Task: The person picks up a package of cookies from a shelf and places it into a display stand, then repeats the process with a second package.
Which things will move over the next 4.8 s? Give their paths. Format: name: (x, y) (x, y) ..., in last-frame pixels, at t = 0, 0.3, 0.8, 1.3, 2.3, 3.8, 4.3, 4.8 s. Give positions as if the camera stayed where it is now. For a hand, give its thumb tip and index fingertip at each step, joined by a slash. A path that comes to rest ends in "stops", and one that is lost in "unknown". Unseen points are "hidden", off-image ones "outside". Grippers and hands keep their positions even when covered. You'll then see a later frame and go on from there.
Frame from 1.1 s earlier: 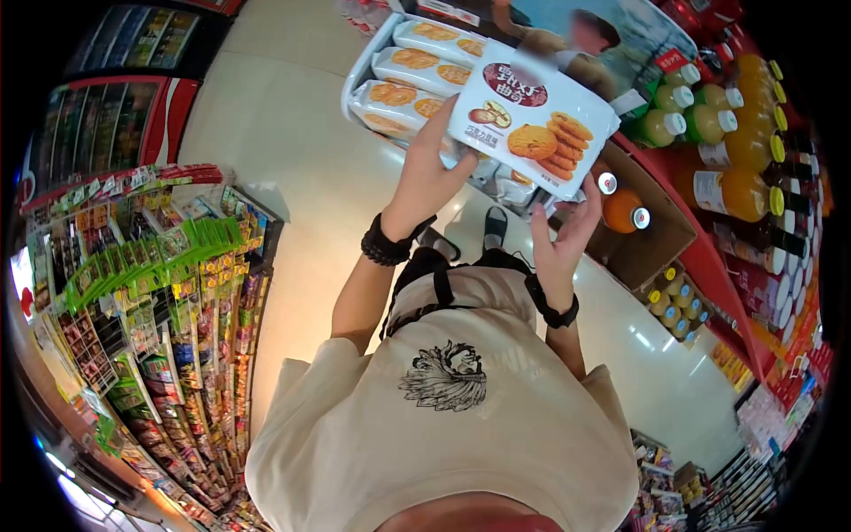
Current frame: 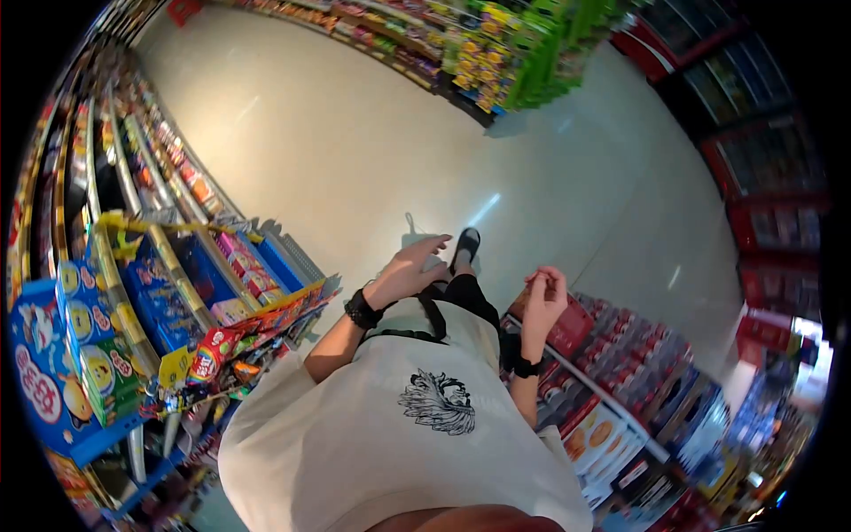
left hand: (444, 264)/(450, 234) (392, 218)/(385, 193) (363, 138)/(360, 125) (322, 198)/(333, 202) (280, 168)/(280, 173) (196, 76)/(196, 74) (190, 97)/(190, 99) (164, 79)/(165, 82)
right hand: (542, 271)/(541, 266) (487, 193)/(482, 190) (457, 71)/(453, 69) (404, 60)/(402, 61) (306, 41)/(309, 44) (234, 13)/(236, 15) (276, 36)/(279, 37) (209, 24)/(210, 26)

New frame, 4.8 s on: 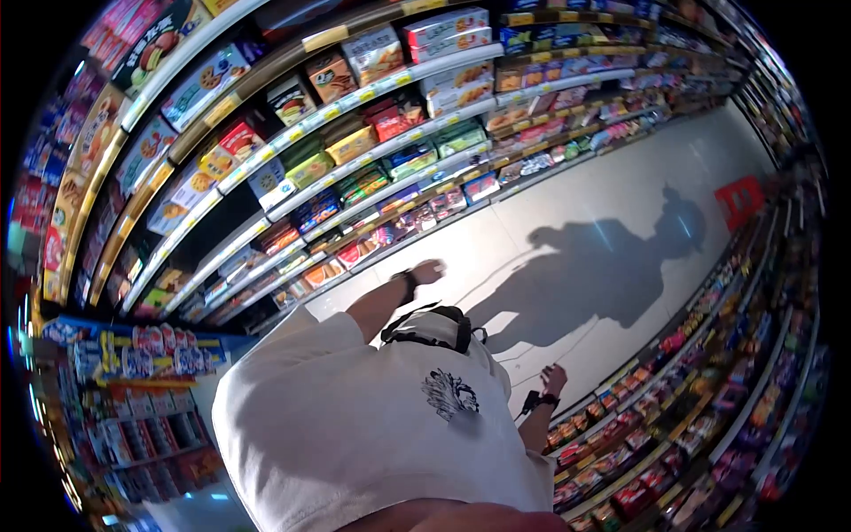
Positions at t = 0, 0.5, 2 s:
left hand: (441, 272)/(443, 268) (431, 268)/(431, 268) (561, 160)/(556, 160)
right hand: (553, 363)/(552, 359) (528, 340)/(527, 341) (634, 267)/(630, 268)

